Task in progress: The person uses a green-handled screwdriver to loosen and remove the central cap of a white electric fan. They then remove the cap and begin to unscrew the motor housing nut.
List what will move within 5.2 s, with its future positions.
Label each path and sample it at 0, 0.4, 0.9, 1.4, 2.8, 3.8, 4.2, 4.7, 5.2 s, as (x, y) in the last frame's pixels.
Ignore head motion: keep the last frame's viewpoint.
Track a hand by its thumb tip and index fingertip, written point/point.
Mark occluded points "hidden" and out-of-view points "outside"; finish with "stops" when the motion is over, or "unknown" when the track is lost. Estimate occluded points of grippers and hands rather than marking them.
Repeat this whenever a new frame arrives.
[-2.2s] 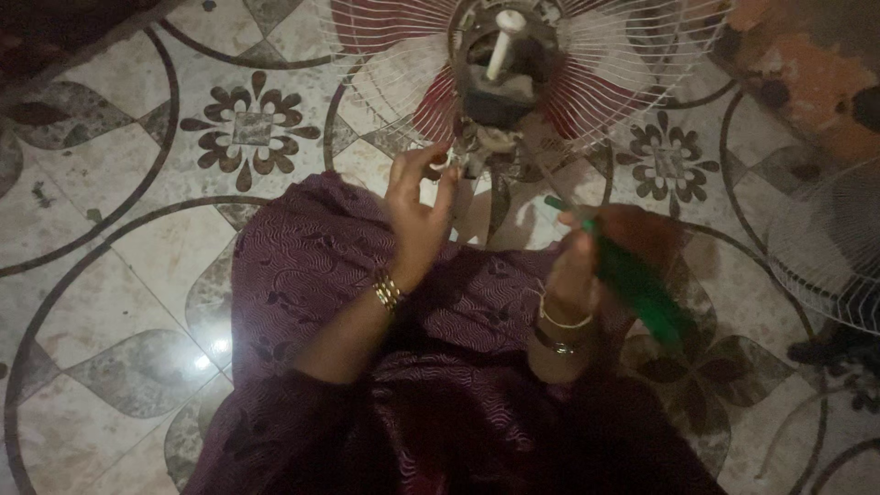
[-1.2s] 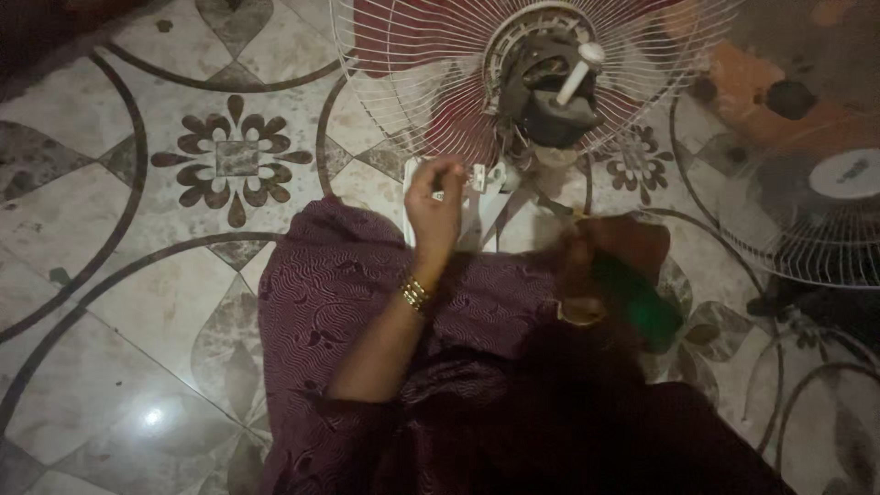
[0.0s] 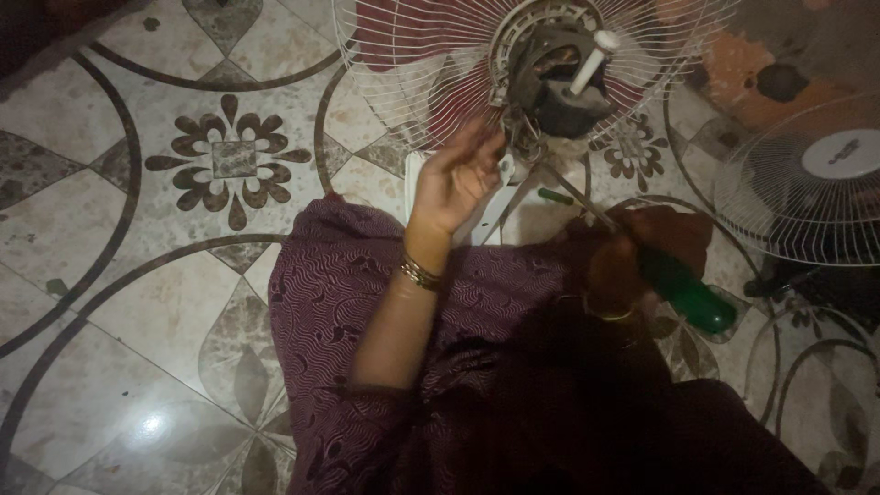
large green-handled screwdriver: (649, 261) (647, 266) (646, 262) (611, 251) (637, 208) (664, 174) (672, 177) (676, 181) (681, 184)
white electric fan with red blades: (553, 76) (546, 80) (549, 78) (546, 82) (540, 71) (534, 66) (513, 62) (492, 65) (504, 65)
left hand: (468, 145)/(485, 117) (490, 154)/(497, 138) (471, 161)/(476, 137) (474, 167)/(473, 138) (468, 175)/(463, 161) (498, 150)/(507, 145) (492, 163)/(458, 141) (478, 151)/(443, 143) (491, 149)/(459, 143)
right hand: (624, 247)/(648, 221) (626, 245)/(646, 233) (629, 262)/(632, 241) (591, 233)/(613, 221) (606, 202)/(639, 181) (644, 172)/(685, 152) (654, 175)/(696, 154) (658, 180)/(697, 161) (670, 183)/(700, 167)

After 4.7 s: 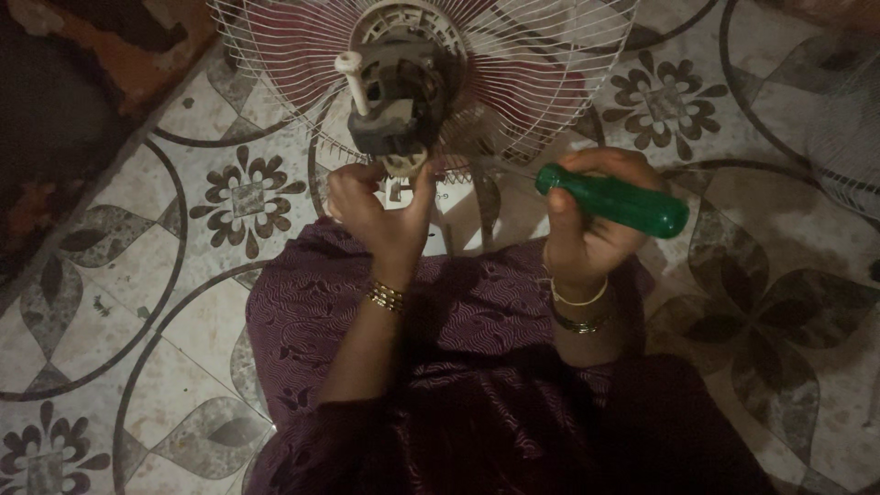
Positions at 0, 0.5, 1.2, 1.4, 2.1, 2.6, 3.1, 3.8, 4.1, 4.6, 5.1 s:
large green-handled screwdriver: (575, 186) (576, 190) (593, 195) (591, 191) (599, 189) (599, 195) (589, 195) (588, 205) (595, 204) (569, 141) (517, 200)
white electric fan with red blades: (400, 85) (400, 86) (401, 90) (399, 85) (403, 83) (402, 85) (420, 88) (412, 96) (405, 94) (381, 94) (381, 94)
left hand: (425, 168)/(380, 169) (429, 166)/(385, 168) (315, 89)/(317, 81) (334, 64)/(347, 32) (376, 61)/(354, 55) (301, 89)/(319, 76) (397, 177)/(400, 166) (367, 86)/(364, 46) (383, 67)/(393, 52) (412, 162)/(403, 133) (474, 231)/(477, 203)
right hand: (552, 187)/(598, 158) (559, 191)/(600, 165) (573, 193)/(596, 178) (573, 189)/(588, 181) (584, 188)/(596, 179) (580, 194)/(607, 180) (577, 193)/(634, 169) (572, 204)/(626, 175) (575, 200)/(614, 183) (538, 142)/(601, 111) (501, 195)/(515, 177)

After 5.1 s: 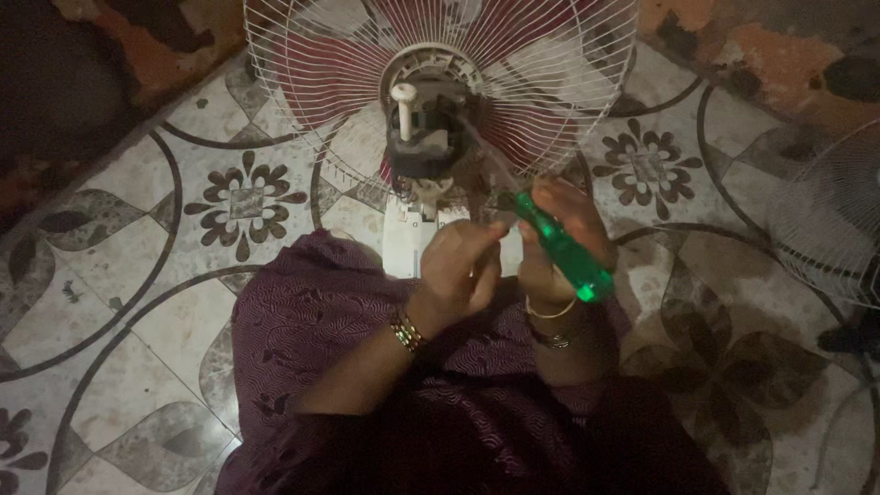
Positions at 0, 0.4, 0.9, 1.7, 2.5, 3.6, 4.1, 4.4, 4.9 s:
large green-handled screwdriver: (539, 224) (519, 205) (536, 183) (538, 184) (586, 186) (565, 185) (631, 216) (610, 211) (610, 223)
white electric fan with red blades: (429, 115) (429, 115) (429, 115) (432, 112) (439, 104) (447, 104) (441, 124) stops
left hand: (490, 251)/(500, 224) (494, 250)/(498, 234) (472, 233)/(473, 209) (450, 200)/(415, 168) (451, 206)/(420, 174) (443, 205)/(390, 166) (453, 210)/(380, 162) (444, 213)/(383, 168) (392, 196)/(380, 168)
right hand: (525, 219)/(540, 204) (500, 202)/(533, 186) (522, 186)/(561, 165) (510, 198)/(545, 169) (569, 200)/(606, 178) (533, 187)/(571, 168) (624, 215)/(647, 191) (596, 209)/(607, 192) (601, 223)/(633, 208)

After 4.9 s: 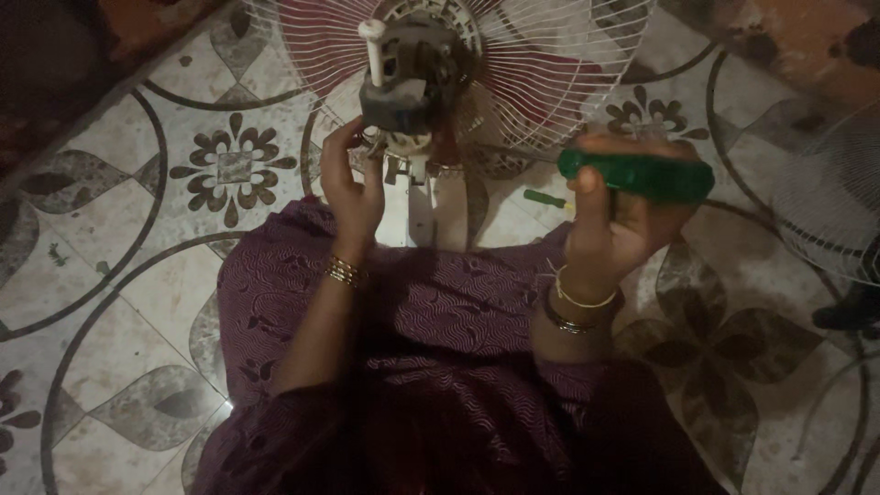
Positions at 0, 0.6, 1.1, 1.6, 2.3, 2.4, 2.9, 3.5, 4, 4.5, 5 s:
large green-handled screwdriver: (594, 168) (561, 176) (518, 191) (454, 164) (443, 180) (443, 177) (459, 160) (451, 180) (458, 163) (451, 180) (462, 166)
left hand: (373, 153)/(359, 122) (374, 157)/(365, 142) (373, 154)/(392, 156) (380, 159)/(396, 160) (392, 176)/(398, 164) (391, 177)/(397, 165) (390, 180)/(402, 167) (400, 182)/(403, 169) (416, 181)/(412, 171) (414, 179)/(412, 176) (406, 185)/(410, 176)
right hand: (584, 168)/(619, 150) (547, 175)/(585, 144) (494, 182)/(528, 165) (415, 172)/(433, 157) (421, 173)/(423, 162) (426, 171)/(429, 159) (434, 165)/(446, 166) (428, 171)/(429, 162) (431, 167)/(436, 166) (420, 183)/(425, 172) (428, 170)/(432, 168)

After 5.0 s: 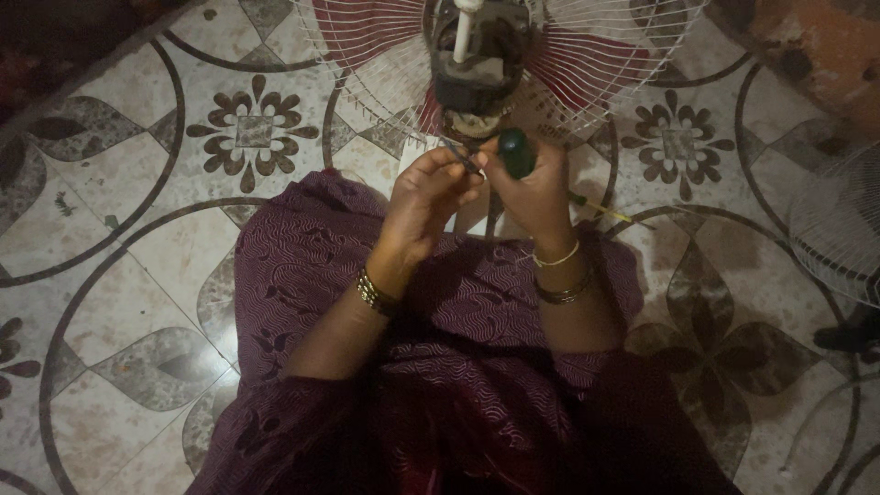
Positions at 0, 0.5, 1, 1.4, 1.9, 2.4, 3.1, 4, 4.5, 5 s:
large green-handled screwdriver: (517, 154) (517, 155) (505, 137) (498, 148) (501, 149) (502, 171) (515, 150) (504, 160) (579, 136) (621, 132)
white electric fan with red blades: (477, 52) (482, 54) (476, 49) (482, 52) (476, 52) (481, 52) (480, 52) (479, 53) (484, 47) (497, 42)
left hand: (457, 167)/(461, 159) (450, 168)/(450, 160) (433, 162)/(434, 147) (453, 148)/(451, 146) (428, 145)/(426, 149) (445, 152)/(450, 144) (441, 154)/(440, 135) (448, 143)/(450, 133) (449, 144)/(406, 109) (477, 175)/(476, 154)
right hand: (481, 154)/(485, 153) (486, 156)/(491, 154) (472, 155)/(486, 135) (468, 149)/(480, 139) (470, 156)/(487, 141) (467, 172)/(481, 171) (478, 151)/(484, 139) (471, 164)/(481, 151) (573, 119)/(567, 120) (597, 118)/(622, 108)

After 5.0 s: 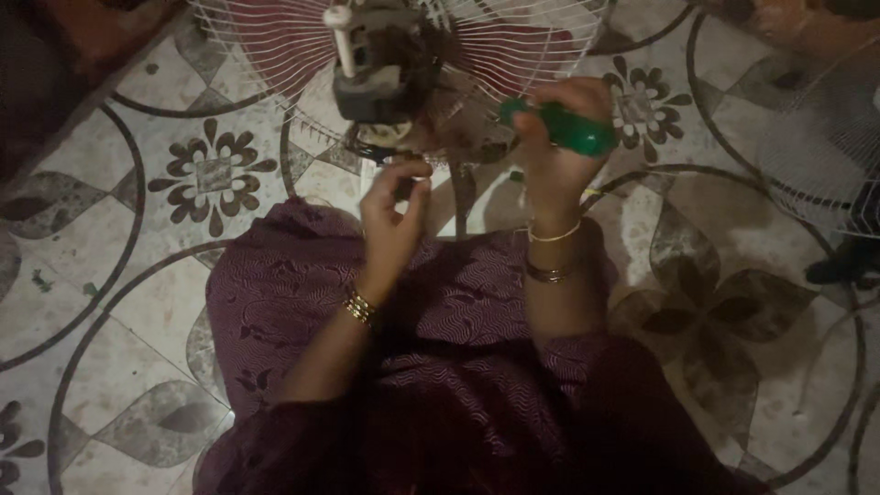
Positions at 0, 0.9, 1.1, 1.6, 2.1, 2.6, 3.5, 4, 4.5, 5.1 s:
large green-handled screwdriver: (539, 121) (504, 129) (544, 129) (509, 128) (534, 148) (551, 109) (524, 138) (520, 154) (519, 152) (516, 146)
white electric fan with red blades: (385, 58) (385, 58) (385, 58) (385, 58) (380, 64) (404, 48) (391, 55) (386, 56) stops
left hand: (422, 183)/(417, 162) (450, 196)/(450, 171) (448, 196)/(447, 177) (454, 217)/(458, 199) (418, 174)/(397, 150) (487, 215)/(488, 203) (405, 155)/(345, 104) (435, 197)/(396, 150) (440, 210)/(432, 179) (433, 225)/(431, 201)
right hand: (510, 112)/(537, 97) (482, 139)/(507, 112) (523, 137)/(587, 113) (515, 155)/(601, 121) (597, 182)/(601, 151) (582, 156)/(624, 132) (556, 197)/(606, 174) (555, 206)/(583, 191) (551, 191)/(567, 181) (535, 193)/(569, 168)

